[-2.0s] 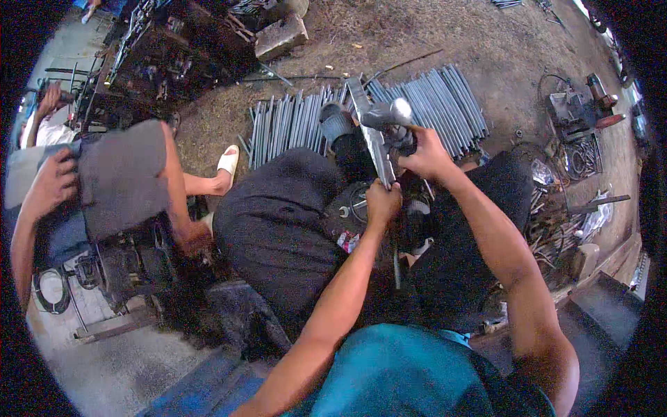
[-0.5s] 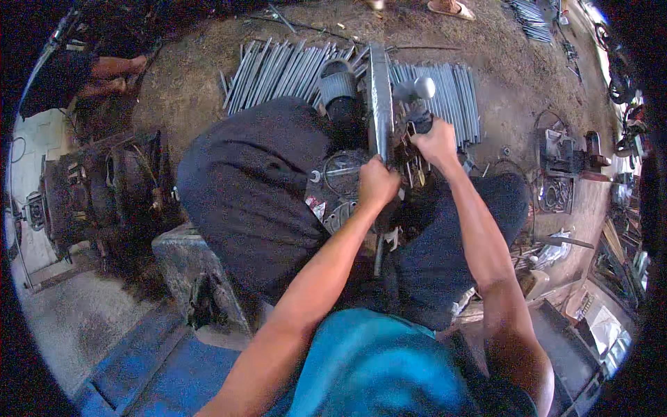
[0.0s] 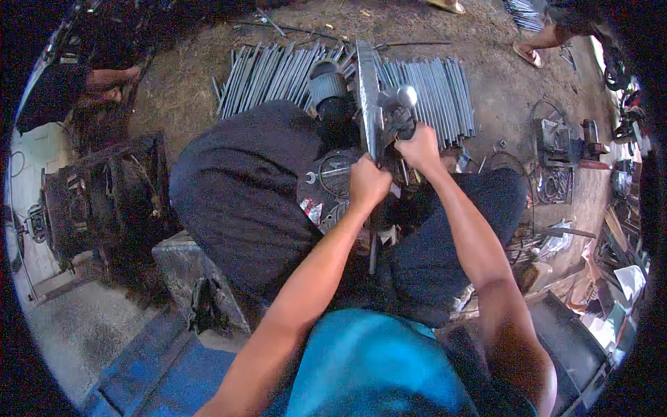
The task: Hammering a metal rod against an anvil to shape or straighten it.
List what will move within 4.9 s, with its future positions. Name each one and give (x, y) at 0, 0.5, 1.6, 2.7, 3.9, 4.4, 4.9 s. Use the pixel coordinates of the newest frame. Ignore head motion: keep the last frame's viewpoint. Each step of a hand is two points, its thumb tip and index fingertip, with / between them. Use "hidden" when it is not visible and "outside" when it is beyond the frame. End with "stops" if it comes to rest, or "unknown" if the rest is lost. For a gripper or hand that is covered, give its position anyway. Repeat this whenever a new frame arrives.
ball-peen hammer with black wrapped handle: (401, 109) (395, 121) (409, 120) (436, 87) (400, 76) (433, 90) (457, 35)
left hand: (384, 167)/(380, 165) (382, 167)/(375, 165) (383, 168)/(377, 165) (374, 175)/(368, 174) (384, 173)/(374, 168) stops
right hand: (401, 141)/(409, 133) (398, 137)/(404, 125) (400, 137)/(405, 127) (408, 124)/(421, 105) (401, 119)/(411, 108) (415, 117)/(424, 101) (450, 75)/(461, 60)

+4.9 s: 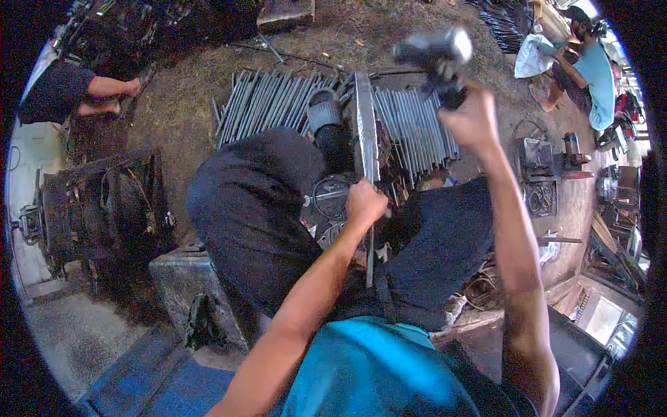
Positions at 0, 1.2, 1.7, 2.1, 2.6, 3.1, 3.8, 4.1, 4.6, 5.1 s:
ball-peen hammer with black wrapped handle: (441, 68) (555, 33) (427, 104) (518, 54) (419, 98) (430, 111) (501, 61) (410, 125) (501, 82) (439, 110)
left hand: (374, 194)/(368, 191) (377, 181)/(365, 184) (377, 181)/(367, 184) (372, 182)/(363, 185) (375, 182)/(365, 185) (372, 181)/(363, 185) (372, 184)/(363, 187) (377, 183)/(366, 187) (372, 181)/(366, 186) (366, 179)/(361, 186)
right hand: (435, 103)/(444, 89) (493, 25)/(494, 27) (425, 139)/(434, 133) (466, 56)/(465, 53) (420, 133)/(427, 125) (413, 128)/(419, 115) (437, 87)/(448, 75) (414, 154)/(420, 147) (441, 100)/(448, 100) (427, 146)/(438, 138)

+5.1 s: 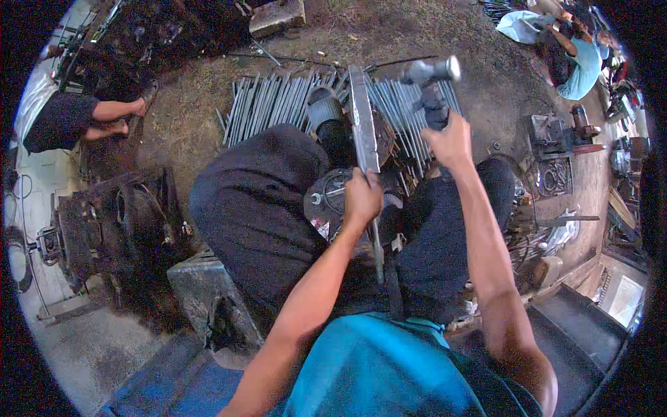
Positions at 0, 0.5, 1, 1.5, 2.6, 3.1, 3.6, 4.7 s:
ball-peen hammer with black wrapped handle: (431, 92) (386, 133) (411, 102) (386, 130) (398, 136) (378, 122) (401, 105) (381, 120)
right hand: (424, 130)/(435, 121) (394, 153)/(400, 140) (392, 132)/(402, 118) (394, 156)/(403, 142) (391, 153)/(400, 137) (389, 156)/(400, 146) (394, 137)/(404, 124) (392, 154)/(402, 144)

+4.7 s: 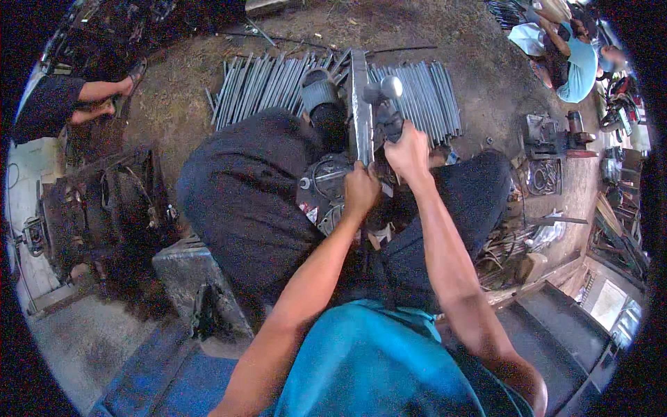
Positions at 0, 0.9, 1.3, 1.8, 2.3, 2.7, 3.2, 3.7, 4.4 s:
ball-peen hammer with black wrapped handle: (388, 107) (397, 91) (386, 97) (414, 108) (390, 124) (392, 126) (394, 108) (416, 96) (395, 95)
right hand: (396, 143)/(406, 134) (392, 131)/(403, 119) (382, 132)/(397, 116) (392, 136)/(401, 122) (396, 146)/(408, 134) (397, 148)/(412, 134) (395, 145)/(406, 132) (398, 129)/(411, 115) (398, 131)/(410, 117)

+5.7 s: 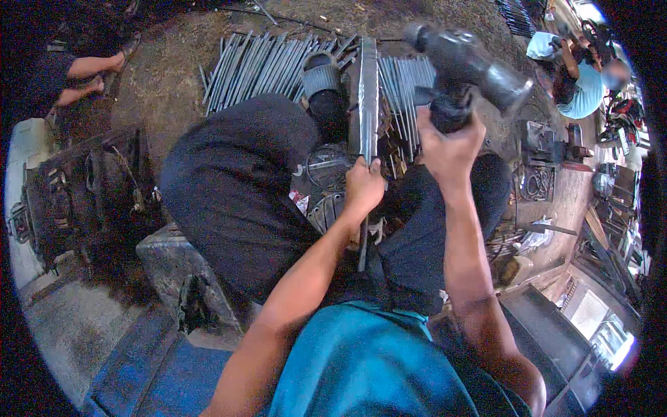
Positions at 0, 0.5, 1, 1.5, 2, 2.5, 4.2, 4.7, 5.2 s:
ball-peen hammer with black wrapped handle: (456, 83) (430, 93) (406, 118) (393, 108) (465, 85) (503, 56) (411, 120) (414, 115) (435, 110)
left hand: (377, 159)/(370, 169) (377, 160)/(370, 168) (379, 159)/(372, 167) (378, 160)/(373, 169) (381, 162)/(377, 176) (382, 167)/(375, 181) (386, 183)/(382, 182) (384, 183)/(382, 185) (378, 162)/(376, 184)
right hand: (413, 114)/(429, 101) (401, 126)/(416, 114) (398, 140)/(405, 125) (409, 144)/(416, 130) (425, 119)/(430, 96) (438, 90)/(444, 72) (417, 132)/(425, 116) (410, 129)/(415, 118) (410, 128)/(418, 116)

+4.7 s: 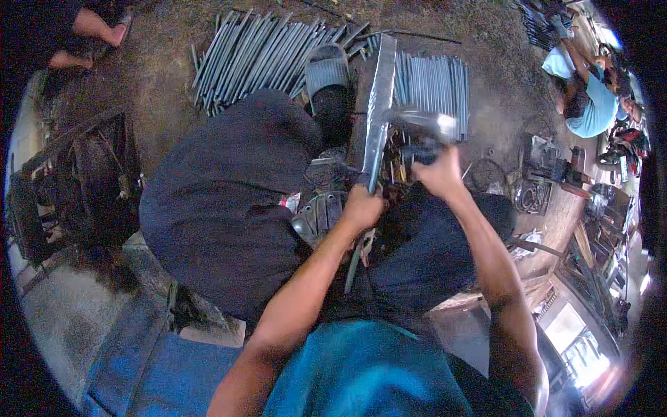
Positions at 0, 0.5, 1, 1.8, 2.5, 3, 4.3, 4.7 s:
ball-peen hammer with black wrapped handle: (424, 136) (448, 134) (456, 135) (475, 72) (406, 127) (400, 129) (420, 120) (416, 114)
thin metal rod: (368, 205) (365, 202) (369, 203) (369, 199) (366, 189) (365, 186) (354, 183) (352, 186)
left hand: (381, 199)/(378, 200) (377, 180)/(372, 200) (378, 180)/(373, 190) (380, 186)/(368, 192) (376, 185)/(366, 193) (374, 182)/(363, 188) (370, 171)/(353, 166) (364, 168)/(349, 166)
right hand: (418, 152)/(424, 137) (418, 151)/(427, 136) (419, 155)/(429, 137) (445, 124)/(459, 108) (412, 162)/(422, 151) (402, 162)/(411, 147) (417, 165)/(421, 155) (405, 163)/(412, 159)

